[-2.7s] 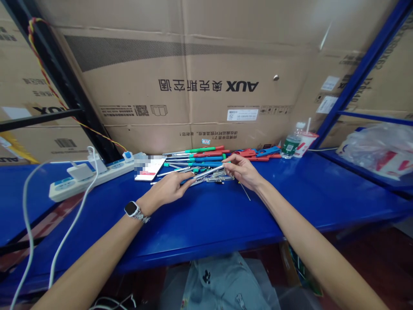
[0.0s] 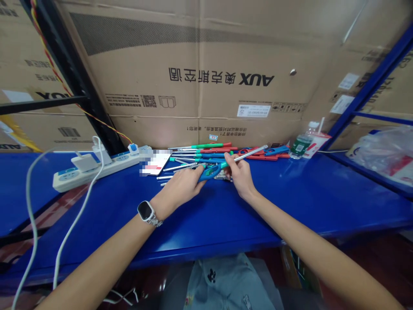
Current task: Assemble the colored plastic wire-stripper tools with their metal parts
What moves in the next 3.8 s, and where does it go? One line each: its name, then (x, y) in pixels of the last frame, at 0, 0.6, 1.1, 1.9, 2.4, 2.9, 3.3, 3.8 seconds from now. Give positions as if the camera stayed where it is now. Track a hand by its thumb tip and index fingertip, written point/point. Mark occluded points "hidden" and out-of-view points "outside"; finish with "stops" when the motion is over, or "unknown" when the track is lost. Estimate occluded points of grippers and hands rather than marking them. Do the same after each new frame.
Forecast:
metal tube with green collar: (244, 156) (237, 146) (238, 146) (155, 202) (148, 202) (164, 203) stops
blue plastic tool handle: (210, 172) (205, 171) (209, 176) (216, 195) (222, 190) (208, 194) stops
black and yellow screwdriver: (253, 178) (253, 178) (253, 178) (253, 178) (253, 178) (242, 160) (207, 148) (210, 153)
left hand: (205, 179)/(203, 177) (208, 175)/(206, 178) (216, 180)/(218, 180) (216, 191)/(205, 202) (218, 185)/(213, 187) (221, 200)/(215, 192) (187, 158)/(182, 168) (194, 167)/(193, 172)
right hand: (223, 153)/(228, 166) (216, 146)/(225, 167) (214, 161)/(209, 172) (204, 201)/(210, 196) (244, 173)/(246, 168) (231, 159)/(237, 160) (198, 153)/(202, 153) (202, 155)/(206, 154)

